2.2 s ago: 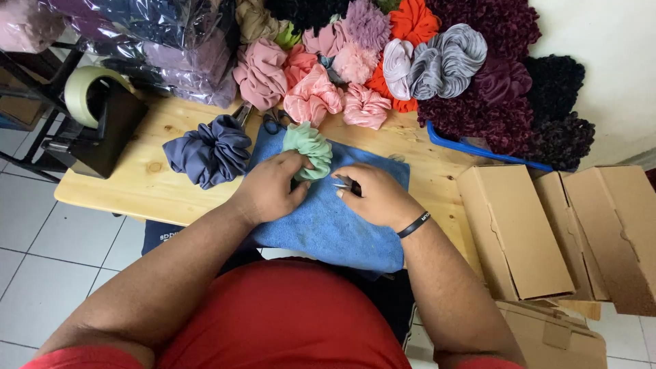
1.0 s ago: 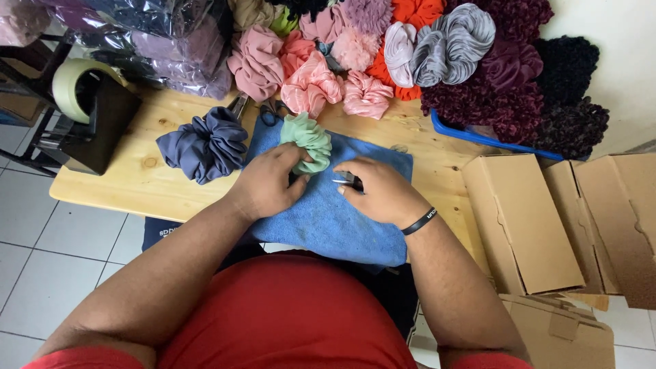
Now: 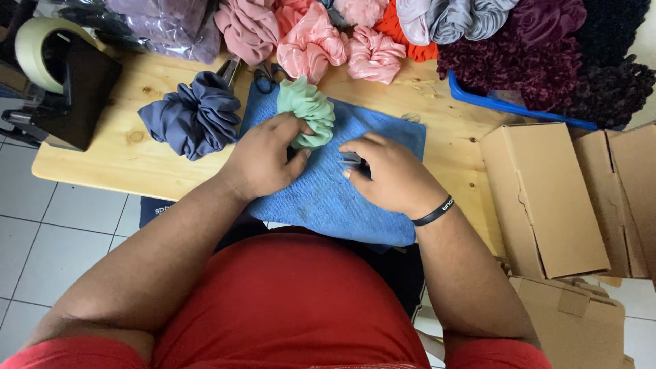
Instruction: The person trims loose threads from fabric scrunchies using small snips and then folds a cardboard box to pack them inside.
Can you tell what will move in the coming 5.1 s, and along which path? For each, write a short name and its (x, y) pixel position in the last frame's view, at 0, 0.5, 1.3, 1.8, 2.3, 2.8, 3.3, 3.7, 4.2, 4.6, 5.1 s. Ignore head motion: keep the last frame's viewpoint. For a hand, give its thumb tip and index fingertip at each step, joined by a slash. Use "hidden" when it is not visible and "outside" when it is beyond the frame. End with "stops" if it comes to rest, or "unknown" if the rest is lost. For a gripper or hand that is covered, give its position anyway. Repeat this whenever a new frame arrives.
right hand: (348, 172)/(342, 149) (349, 168)/(342, 147) (353, 162)/(348, 149) (354, 158)/(350, 150) (356, 156)/(351, 154) (356, 155)/(352, 154) (356, 158)/(352, 154) (356, 158)/(351, 154) (355, 159)/(351, 153) stops

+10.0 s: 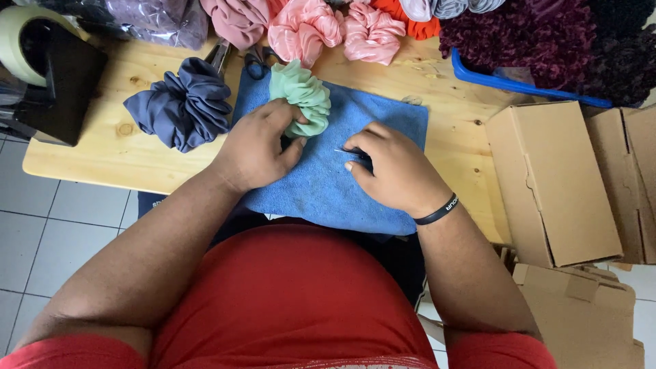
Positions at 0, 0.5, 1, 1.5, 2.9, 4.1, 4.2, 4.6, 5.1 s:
small black thread snips: (354, 154) (353, 154) (354, 155) (353, 157) (352, 161) (364, 144) (354, 141) (337, 138) (338, 133)
right hand: (352, 163)/(348, 148) (352, 165)/(348, 149) (353, 165)/(349, 149) (354, 167)/(348, 152) (349, 173)/(345, 157) (355, 147)/(354, 147) (348, 142)/(350, 152) (332, 133)/(323, 138) (328, 131)/(316, 126)

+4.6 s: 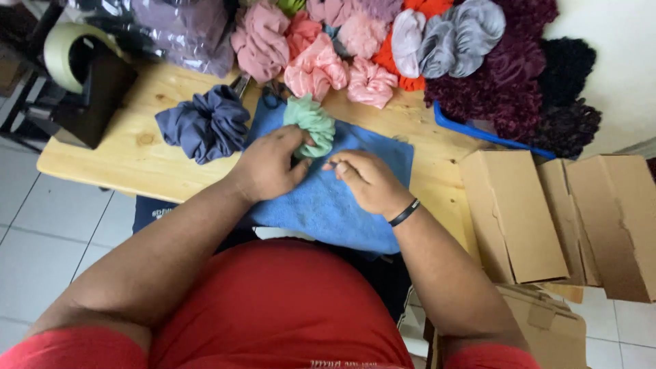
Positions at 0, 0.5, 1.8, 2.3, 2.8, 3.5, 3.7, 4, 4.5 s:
small black thread snips: (341, 164) (344, 159) (349, 156) (339, 152) (337, 156) (342, 146) (343, 149) (348, 144) (347, 146)
left hand: (311, 162)/(312, 141) (311, 160)/(312, 141) (320, 159)/(319, 139) (315, 146)/(318, 143) (313, 154)/(315, 126) (322, 155)/(314, 157) (322, 157)/(312, 156) (318, 160)/(316, 133) (319, 164)/(316, 146)
right hand: (339, 159)/(329, 163) (336, 157)/(326, 152) (334, 156)/(331, 155) (324, 148)/(324, 138) (324, 148)/(319, 154) (329, 141)/(322, 135) (332, 139)/(322, 143) (334, 142)/(331, 137) (332, 148)/(332, 140)

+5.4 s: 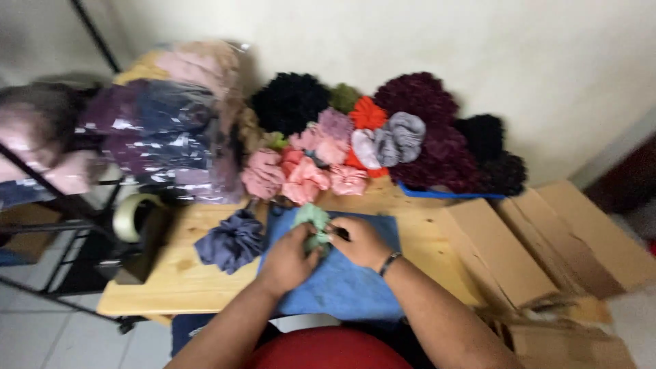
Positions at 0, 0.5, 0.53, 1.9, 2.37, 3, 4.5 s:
mint green scrunchie: (312, 224) (314, 229) (313, 229) (313, 236) (313, 237) (316, 242) (242, 240)
small black thread snips: (339, 233) (325, 262) (323, 263) (336, 260) (344, 255) (334, 274) (404, 239)
left hand: (322, 248)/(316, 230) (321, 251)/(316, 232) (320, 250)/(316, 231) (324, 259)/(321, 247) (319, 255)/(311, 249) (321, 258)/(316, 228) (245, 263)/(237, 243)
right hand: (329, 233)/(328, 230) (321, 252)/(322, 243) (320, 251)/(321, 242) (330, 243)/(322, 235) (334, 241)/(328, 235) (323, 263)/(315, 255) (405, 238)/(404, 216)

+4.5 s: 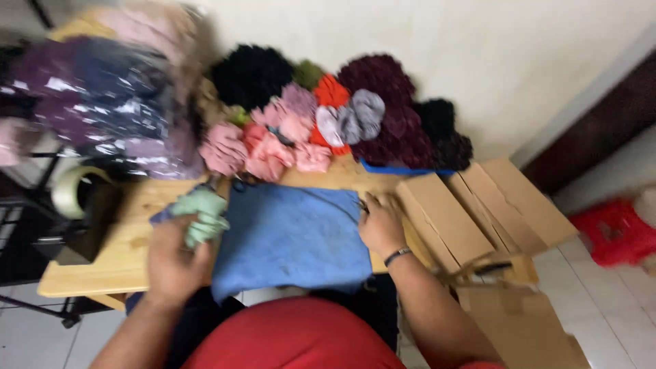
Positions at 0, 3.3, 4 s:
mint green scrunchie: (203, 215) (142, 201) (142, 201)
flat unfolded cardboard box: hidden (448, 324) (267, 235)
left hand: (206, 238)/(198, 218) (197, 248)/(202, 229) (210, 249)/(218, 233)
right hand: (365, 213)/(365, 193) (542, 241)/(532, 248) (304, 313)/(295, 303)

